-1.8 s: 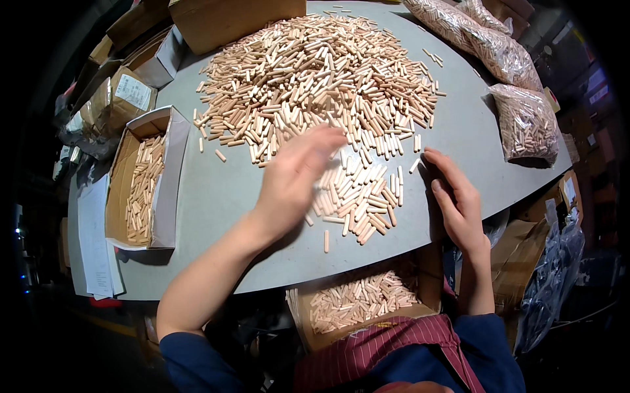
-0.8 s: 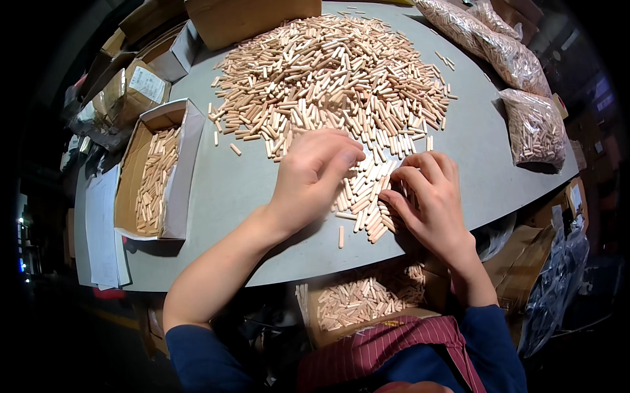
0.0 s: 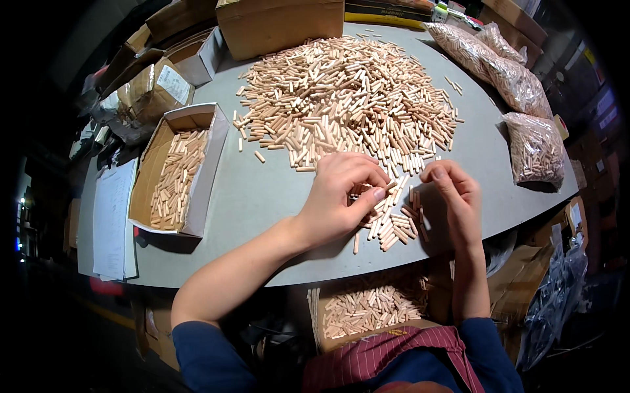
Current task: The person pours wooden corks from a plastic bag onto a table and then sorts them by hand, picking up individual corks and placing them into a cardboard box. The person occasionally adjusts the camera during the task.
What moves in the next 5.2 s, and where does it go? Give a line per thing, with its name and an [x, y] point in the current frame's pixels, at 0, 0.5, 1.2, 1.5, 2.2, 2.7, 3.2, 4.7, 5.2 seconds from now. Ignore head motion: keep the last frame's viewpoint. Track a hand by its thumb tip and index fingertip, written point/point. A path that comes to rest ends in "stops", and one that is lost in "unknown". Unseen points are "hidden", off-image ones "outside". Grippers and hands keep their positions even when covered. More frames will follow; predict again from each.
small wooden cork: hidden hidden hidden hidden [404, 214] [417, 218] [406, 218] [404, 237] [402, 234]
left hand: [379, 195]/[379, 190] [201, 87]/[210, 74] [315, 128]/[326, 121] [324, 135]/[334, 129] [331, 145]/[342, 141] [376, 196]/[383, 187] [391, 225]/[390, 220] [387, 240]/[390, 242] [394, 232]/[389, 249]
right hand: [435, 171]/[425, 180] [448, 174]/[438, 175] [434, 200]/[417, 188] [432, 208]/[414, 194] [416, 221]/[409, 206] [426, 222]/[428, 212] [416, 223]/[417, 211] [410, 235]/[407, 228] [409, 230]/[408, 226]

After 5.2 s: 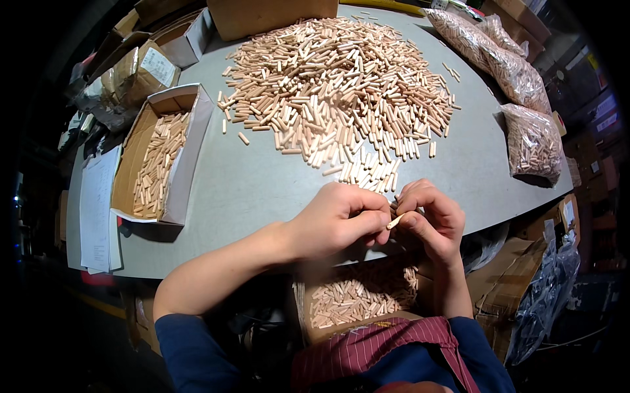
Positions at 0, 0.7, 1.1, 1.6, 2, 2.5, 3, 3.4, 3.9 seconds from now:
bunch of wooden corks: [376, 198] [376, 198] [376, 198] [368, 203] [369, 220] [373, 221] [390, 235] [380, 252] [380, 252]
left hand: [386, 220]/[380, 238] [170, 73]/[177, 68] [138, 82]/[143, 76] [165, 68]/[174, 62] [317, 113]/[316, 102] [321, 198]/[316, 201] [347, 265]/[375, 264] [324, 204]/[321, 217] [340, 196]/[358, 193]
right hand: [402, 218]/[401, 214] [440, 183]/[435, 170] [433, 189]/[433, 168] [404, 195]/[389, 176] [442, 182]/[426, 167] [430, 185]/[414, 165] [421, 197]/[402, 183] [439, 204]/[424, 199] [404, 191]/[384, 168]

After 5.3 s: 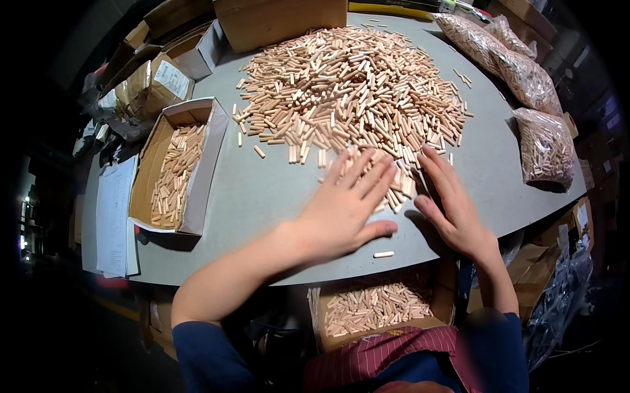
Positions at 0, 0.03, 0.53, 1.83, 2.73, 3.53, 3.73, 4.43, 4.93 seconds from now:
bunch of wooden corks: [389, 179] [391, 184] [395, 203] [389, 205] stops
left hand: [388, 226]/[391, 167] [391, 236]/[397, 176] [398, 251]/[397, 179] [284, 141]/[271, 147] [275, 145]/[266, 147] [295, 146]/[286, 143] [333, 188]/[330, 180] [358, 191]/[366, 187] [356, 191]/[361, 185]
right hand: [419, 200]/[422, 157] [418, 206]/[422, 161] [402, 251]/[420, 185] [441, 202]/[450, 174] [445, 201]/[451, 176] [460, 199]/[458, 177] [460, 203]/[457, 180] [448, 218]/[441, 201] [459, 249]/[440, 236]

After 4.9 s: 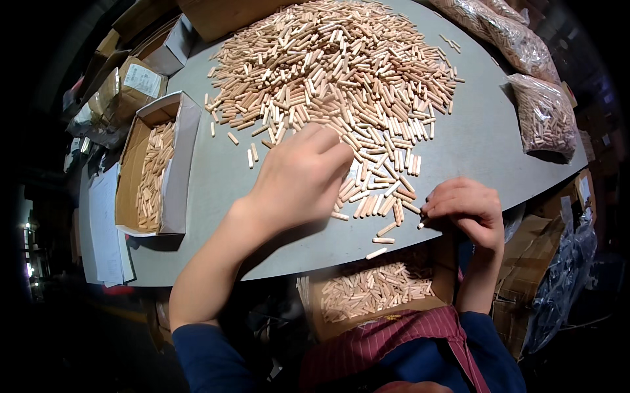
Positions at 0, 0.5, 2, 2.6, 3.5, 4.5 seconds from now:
bunch of wooden corks: [380, 187] [380, 187] [380, 187] [391, 216] [382, 208] [382, 222]
left hand: [339, 170]/[342, 163] [329, 148]/[337, 141] [365, 244]/[384, 246] [379, 242]/[402, 180] [348, 173]/[368, 160] [320, 175]/[352, 169]
right hand: [458, 227]/[436, 214] [448, 205]/[426, 188] [462, 221]/[444, 221] [433, 197]/[421, 156] [444, 199]/[426, 168] [445, 209]/[420, 181]

